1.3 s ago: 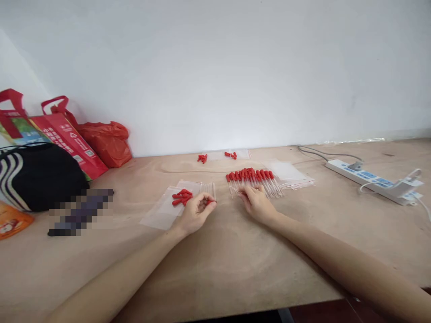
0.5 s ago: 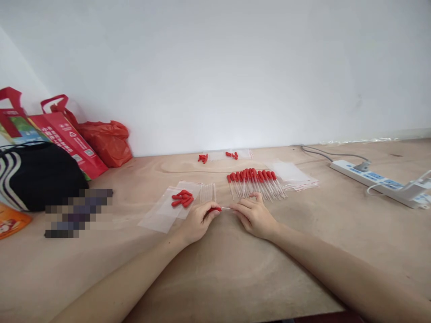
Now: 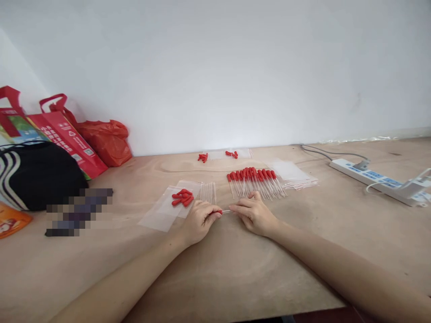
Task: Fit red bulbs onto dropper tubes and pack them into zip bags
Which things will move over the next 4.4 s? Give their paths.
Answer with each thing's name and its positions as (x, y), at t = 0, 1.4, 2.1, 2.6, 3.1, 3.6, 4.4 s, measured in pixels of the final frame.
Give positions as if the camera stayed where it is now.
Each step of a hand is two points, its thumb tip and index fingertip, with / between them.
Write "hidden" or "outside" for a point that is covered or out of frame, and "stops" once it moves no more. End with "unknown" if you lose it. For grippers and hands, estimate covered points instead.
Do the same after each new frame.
red rubber bulb: (218, 212) (225, 195) (226, 179) hidden hidden hidden hidden
clear dropper tube: (228, 211) (235, 202) hidden hidden hidden hidden hidden
red rubber bulb: hidden hidden hidden (186, 197) (194, 192) (215, 213) (220, 213)
clear dropper tube: hidden hidden (214, 192) (212, 190) (214, 184) (243, 199) (230, 211)
left hand: (220, 212)/(222, 216) (207, 203)/(205, 193) (185, 205)/(184, 202) (191, 200)/(188, 199) (192, 194)/(193, 196) (216, 215)/(220, 212) (221, 214)/(224, 216)
right hand: (239, 211)/(229, 211) (237, 206)/(235, 207) (227, 185)/(227, 183) (214, 190)/(218, 192) (218, 188)/(222, 190) (248, 203)/(239, 199) (236, 212)/(230, 212)

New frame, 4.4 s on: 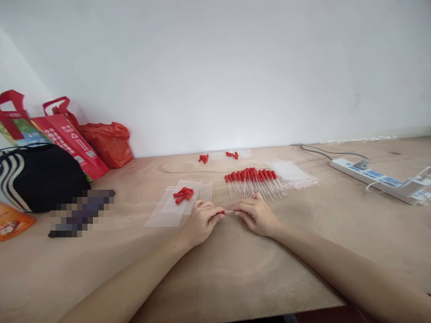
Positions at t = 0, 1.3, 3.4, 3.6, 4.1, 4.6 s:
red rubber bulb: hidden hidden (176, 185) (198, 192) (217, 208) (217, 210)
clear dropper tube: hidden hidden (212, 193) (219, 183) (229, 207) (227, 210)
left hand: (223, 214)/(226, 216) (226, 220)/(224, 224) (178, 187)/(181, 180) (194, 196)/(196, 193) (214, 211)/(221, 207) (218, 213)/(222, 212)
right hand: (237, 212)/(231, 212) (230, 218)/(232, 223) (209, 189)/(212, 190) (223, 190)/(222, 192) (242, 209)/(231, 207) (236, 215)/(229, 212)

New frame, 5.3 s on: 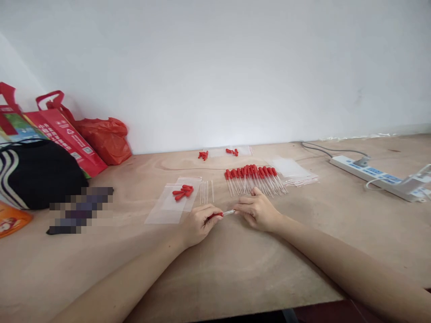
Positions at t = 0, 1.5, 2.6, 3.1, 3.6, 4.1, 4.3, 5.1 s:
red rubber bulb: (218, 214) (217, 218) (237, 173) hidden hidden hidden hidden hidden
red rubber bulb: hidden hidden hidden (181, 195) (211, 211) (217, 209) (215, 205) (219, 209)
clear dropper tube: (213, 191) (213, 191) (213, 191) (212, 189) (217, 185) (228, 205) (231, 202) (227, 209)
left hand: (221, 216)/(224, 218) (223, 219)/(224, 221) (190, 197)/(186, 189) (189, 196)/(185, 194) (206, 211)/(207, 211) (218, 210)/(218, 211) (217, 206)/(217, 206) (220, 210)/(222, 213)
right hand: (238, 211)/(234, 214) (229, 215)/(235, 225) (236, 176)/(240, 174) (212, 188)/(217, 189) (226, 188)/(226, 190) (239, 207)/(231, 205) (241, 204)/(234, 204) (237, 210)/(229, 211)

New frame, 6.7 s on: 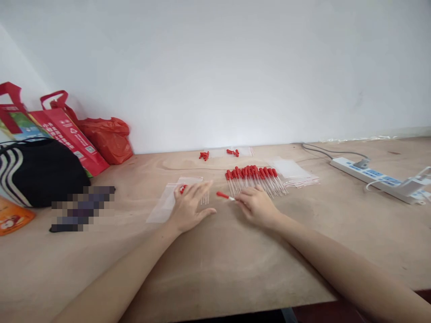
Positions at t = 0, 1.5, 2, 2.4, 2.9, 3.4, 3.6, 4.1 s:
red rubber bulb: hidden (177, 195) (195, 193) (215, 206) (216, 207) (216, 213) stops
clear dropper tube: hidden (208, 191) (214, 182) (228, 205) (226, 207) (226, 211) stops
left hand: (214, 207)/(213, 186) (185, 194)/(181, 197) (194, 194)/(193, 194) (215, 208)/(218, 210) (216, 208)/(219, 209) (219, 213)/(219, 216) stops
right hand: (238, 202)/(236, 203) (209, 189)/(212, 192) (218, 189)/(218, 189) (238, 207)/(233, 208) (236, 209)/(230, 209) (234, 211)/(229, 213) (234, 211)/(230, 213) (228, 211)/(228, 214)

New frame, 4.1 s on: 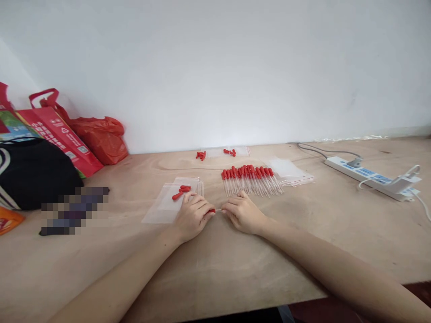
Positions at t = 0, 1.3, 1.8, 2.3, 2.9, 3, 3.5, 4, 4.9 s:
red rubber bulb: (211, 211) (220, 176) (220, 176) (220, 176) (220, 176) (220, 176) (220, 176) (220, 176) hidden
red rubber bulb: (177, 196) (175, 195) (177, 196) (209, 206) (214, 209) (214, 211) (213, 215) (214, 211) (219, 176)
clear dropper tube: hidden (203, 193) (202, 186) (229, 204) (224, 209) (224, 210) (224, 212) (222, 211) hidden
left hand: (214, 211)/(215, 213) (180, 195)/(180, 194) (182, 193)/(186, 193) (214, 208)/(210, 209) (217, 211)/(218, 211) (217, 211)/(219, 213) (218, 215)/(218, 218) (216, 212)/(218, 215) (183, 191)/(186, 187)
right hand: (224, 211)/(224, 214) (203, 187)/(209, 190) (203, 188)/(207, 192) (238, 205)/(234, 205) (233, 209)/(230, 211) (233, 209)/(229, 212) (230, 211)/(228, 215) (226, 214)/(225, 214) (220, 182)/(221, 178)

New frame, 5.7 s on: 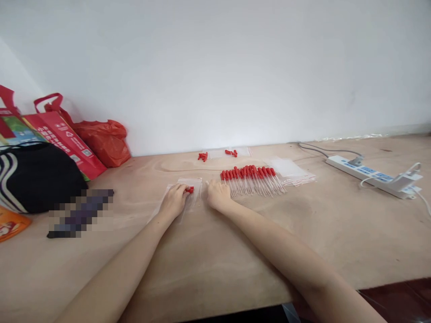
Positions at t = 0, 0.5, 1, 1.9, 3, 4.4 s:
red rubber bulb: (187, 190) (200, 196) (217, 203) (217, 206) (221, 209) hidden
clear dropper tube: (207, 187) (234, 194) (231, 200) (227, 205) (230, 209) hidden
left hand: (188, 192)/(190, 192) (191, 191)/(196, 186) (219, 208)/(215, 205) (218, 207)/(221, 209) (222, 211)/(225, 213) (186, 191)/(189, 190)
right hand: (213, 190)/(212, 187) (241, 200)/(239, 200) (239, 203)/(235, 203) (236, 206)/(232, 210) (232, 211)/(234, 216) (200, 191)/(206, 192)

